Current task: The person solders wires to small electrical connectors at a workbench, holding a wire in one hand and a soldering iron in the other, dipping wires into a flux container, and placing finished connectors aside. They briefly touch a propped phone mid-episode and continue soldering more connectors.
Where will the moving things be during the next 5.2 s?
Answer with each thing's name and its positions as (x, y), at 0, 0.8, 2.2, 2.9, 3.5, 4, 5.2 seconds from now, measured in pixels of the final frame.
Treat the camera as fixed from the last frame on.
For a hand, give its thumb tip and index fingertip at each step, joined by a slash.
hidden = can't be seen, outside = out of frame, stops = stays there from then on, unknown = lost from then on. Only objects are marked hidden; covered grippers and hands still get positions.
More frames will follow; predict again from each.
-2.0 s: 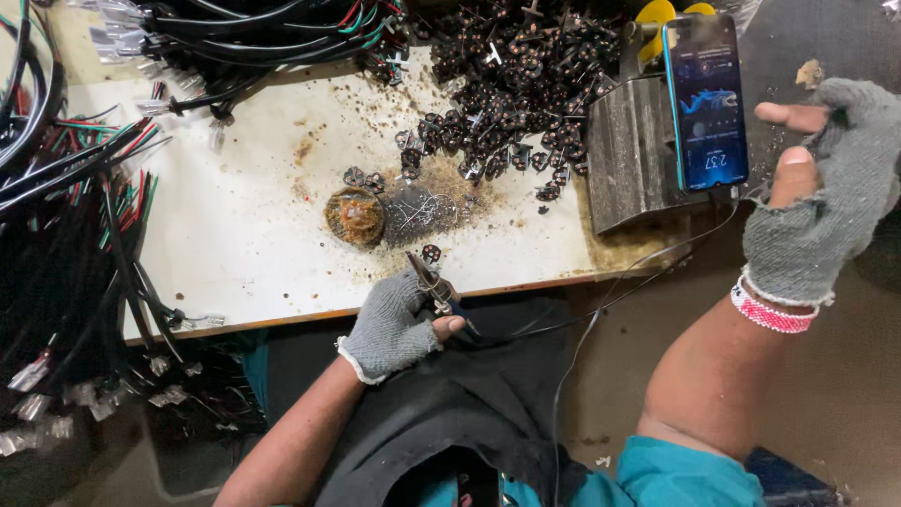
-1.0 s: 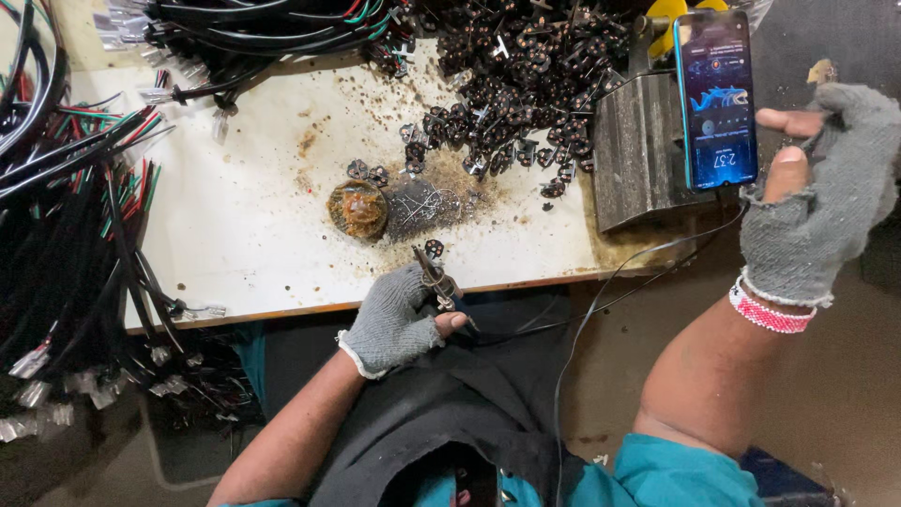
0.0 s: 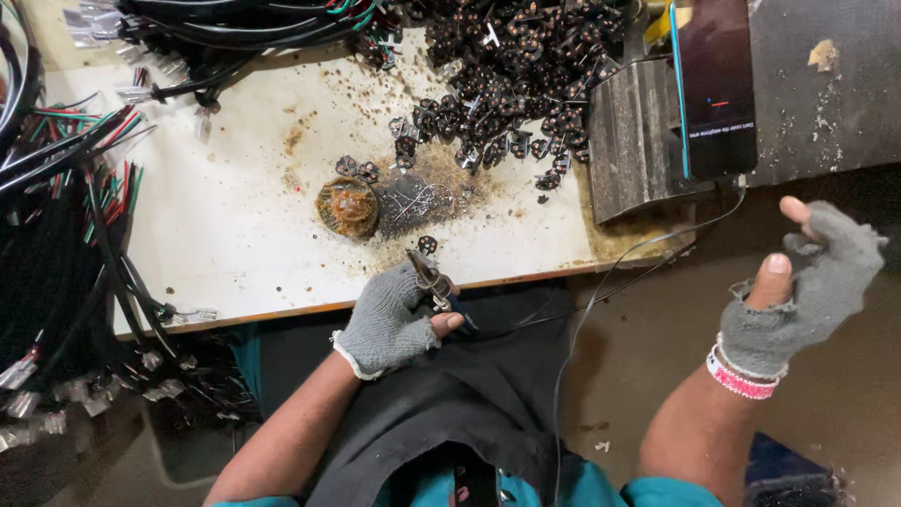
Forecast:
blue-handled soldering iron: (443, 297) (444, 299) (445, 298) (445, 286) (464, 302) (482, 259) (451, 272)
small round black connector: (427, 245) (427, 245) (427, 245) (427, 245) (427, 245) (427, 245) (409, 264)
left hand: (459, 325)/(448, 294) (459, 326)/(449, 293) (460, 327)/(450, 295) (461, 308)/(452, 292) (469, 309)/(474, 322) (408, 328)/(403, 309) (133, 283)/(103, 280)
right hand: (770, 246)/(813, 208) (688, 160)/(790, 87) (681, 202)/(824, 132) (502, 392)/(497, 382) (456, 291)/(451, 274) (452, 261)/(459, 240) (404, 280)/(421, 258)

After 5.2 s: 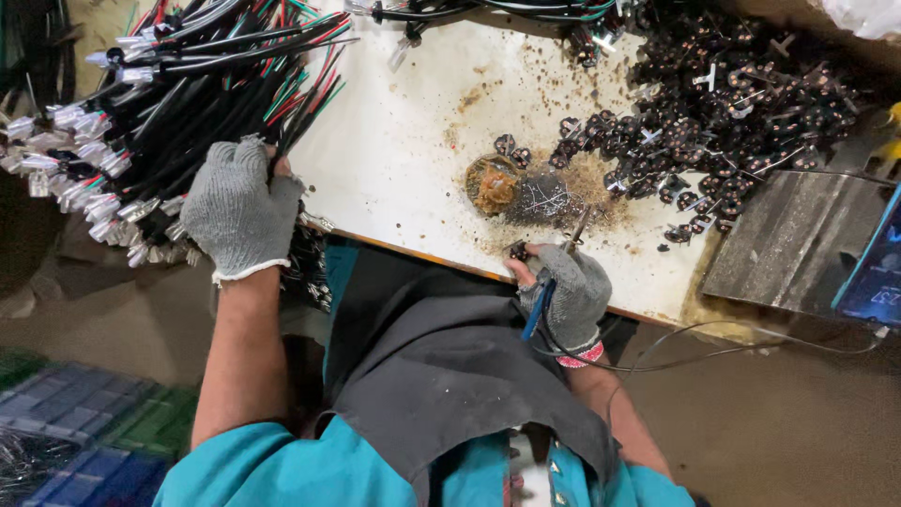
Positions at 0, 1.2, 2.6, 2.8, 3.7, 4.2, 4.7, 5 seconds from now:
blue-handled soldering iron: (553, 276) (585, 313) (565, 292) (563, 291) (551, 325) (543, 330) (531, 332) (533, 331)
black cable with red and green wires: (276, 158) (491, 277) (420, 206) (422, 204) (474, 268) (476, 267) stops
left hand: (286, 168)/(268, 158) (489, 287)/(494, 280) (459, 208)/(446, 205) (460, 207)/(446, 204) (485, 282)/(490, 269) (488, 278)/(488, 264) (490, 273)/(488, 263) (493, 270)/(487, 261)
right hand: (506, 262)/(531, 250) (522, 295)/(532, 299) (525, 267)/(537, 266) (521, 271)/(535, 267) (529, 336)/(542, 296) (526, 320)/(528, 302) (512, 304)/(521, 331) (513, 300)/(523, 332)

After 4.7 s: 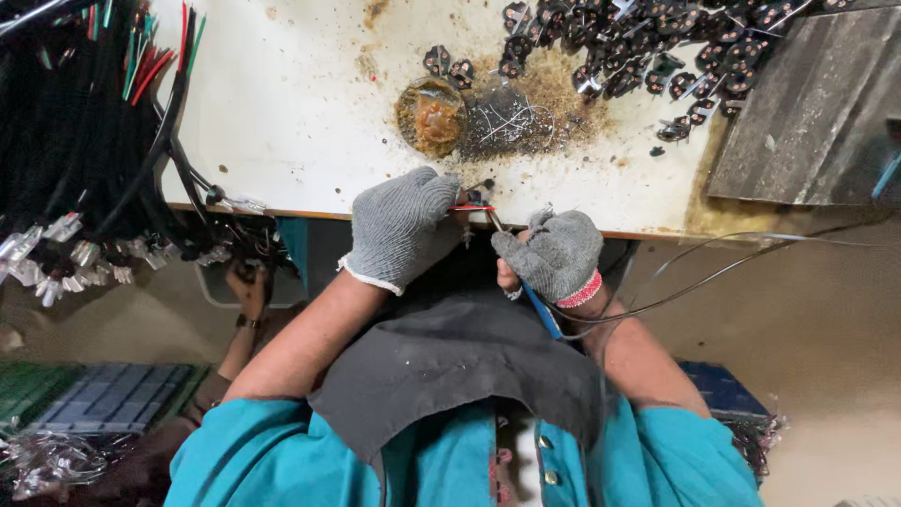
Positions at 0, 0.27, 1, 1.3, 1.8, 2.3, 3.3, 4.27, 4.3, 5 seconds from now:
blue-handled soldering iron: (520, 268) (521, 267) (537, 267) (537, 268) (520, 268) (525, 268) (555, 221) stops
black cable with red and green wires: (448, 208) (447, 205) (449, 206) (449, 205) (449, 208) (452, 209) (455, 211) (467, 222) stops
small round black connector: (474, 197) (474, 197) (474, 197) (474, 197) (474, 197) (474, 197) (474, 197) (482, 214) (483, 214) (480, 179)
left hand: (459, 214)/(453, 204) (462, 210)/(453, 201) (464, 208)/(451, 200) (463, 207)/(452, 201) (467, 215)/(452, 203) (464, 216)/(454, 203) (466, 216)/(454, 206) (458, 229)/(462, 221) (462, 230)/(463, 221) (471, 228)/(464, 219)
right hand: (493, 241)/(509, 267) (493, 237)/(510, 269) (518, 256)/(515, 237) (516, 257)/(511, 239) (497, 254)/(503, 258) (504, 259)/(499, 249) (512, 220)/(522, 196) (492, 215)/(511, 204) (494, 215)/(512, 205) (490, 213)/(500, 218)

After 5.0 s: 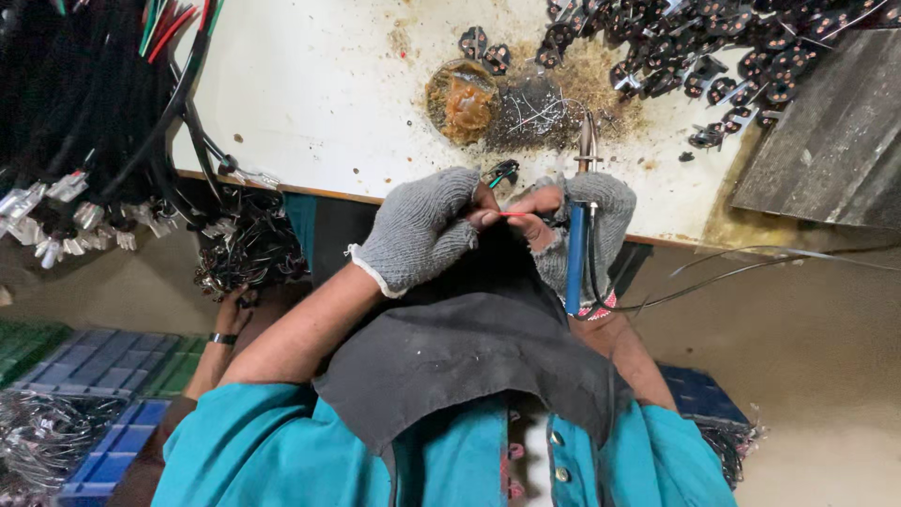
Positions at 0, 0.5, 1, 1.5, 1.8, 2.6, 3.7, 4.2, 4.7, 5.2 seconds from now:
blue-handled soldering iron: (579, 215) (573, 219) (573, 220) (567, 223) (565, 223) (581, 218) (553, 235) (528, 219) stops
black cable with red and green wires: (486, 208) (483, 212) (482, 215) (479, 212) (480, 209) (392, 114) (451, 224) (466, 206) stops
small round black connector: (505, 170) (504, 178) (505, 181) (497, 173) (499, 177) (417, 56) (495, 205) (486, 200) stops
left hand: (490, 220)/(482, 210) (484, 229)/(476, 219) (486, 235)/(480, 220) (483, 232)/(475, 220) (480, 235)/(472, 224) (425, 132)/(410, 129) (466, 253)/(453, 246) (471, 230)/(463, 214) (468, 216)/(462, 198) (472, 211)/(463, 199)
right hand: (509, 206)/(519, 212) (507, 206)/(516, 213) (505, 214)/(513, 218) (504, 221)/(523, 220) (505, 221)/(526, 214) (531, 184)/(539, 182) (490, 223)/(511, 198) (495, 209)/(491, 183) (491, 210)/(502, 191) (491, 205)/(501, 196)

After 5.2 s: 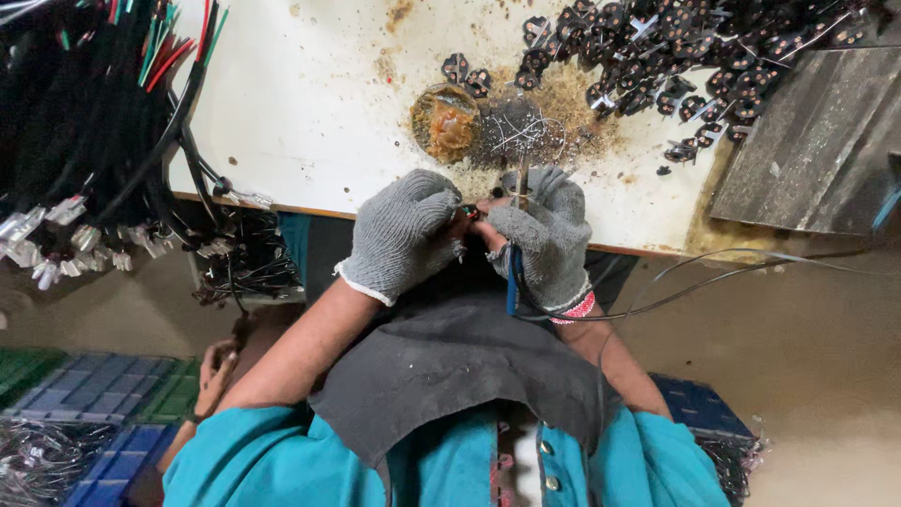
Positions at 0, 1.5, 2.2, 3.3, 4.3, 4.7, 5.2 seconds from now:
blue-handled soldering iron: (517, 237) (522, 279) (525, 280) (521, 281) (552, 247) (547, 241) (537, 230)
right hand: (479, 221)/(488, 212) (495, 266)/(497, 256) (500, 267)/(497, 257) (498, 269)/(492, 258) (507, 252)/(522, 234) (514, 220)/(517, 232) (491, 220)/(491, 208)

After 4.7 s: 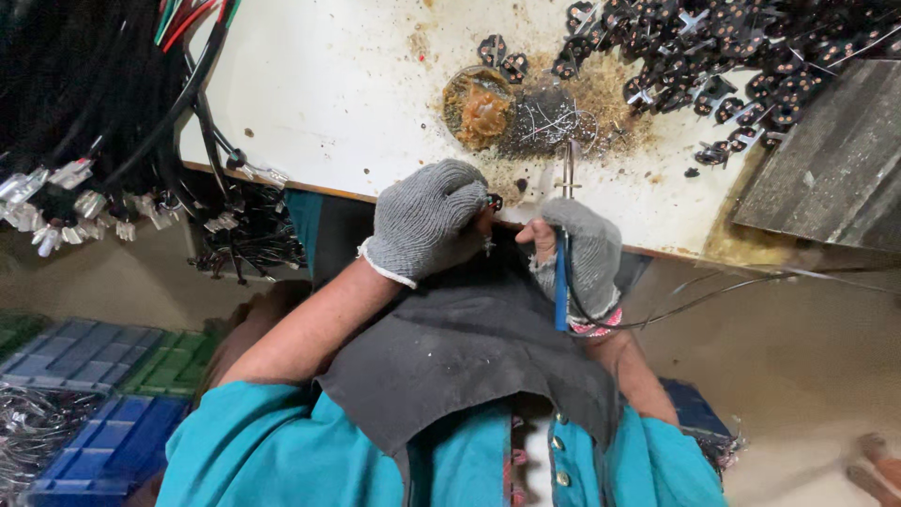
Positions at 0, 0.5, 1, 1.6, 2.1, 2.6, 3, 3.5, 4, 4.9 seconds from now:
blue-handled soldering iron: (565, 237) (558, 225) (555, 229) (588, 227) (546, 237) (579, 226) (684, 164) (685, 131) (690, 129) (602, 224)
black cable with red and green wires: (483, 208) (487, 214) (485, 213) (483, 211) (428, 222) hidden hidden hidden hidden hidden
small round black connector: hidden hidden hidden hidden hidden hidden hidden hidden (662, 105) (523, 185)
left hand: (483, 216)/(482, 195) (484, 220)/(482, 198) (485, 223)/(482, 198) (484, 220)/(481, 200) (420, 245)/(422, 211) unknown
right hand: (533, 213)/(535, 225) (511, 212)/(513, 200) (510, 214)/(509, 202) (529, 216)/(564, 201) (513, 217)/(508, 205) (529, 208)/(552, 200) (623, 128)/(697, 113) (634, 108)/(693, 93) (639, 107)/(711, 87) (551, 193)/(566, 190)

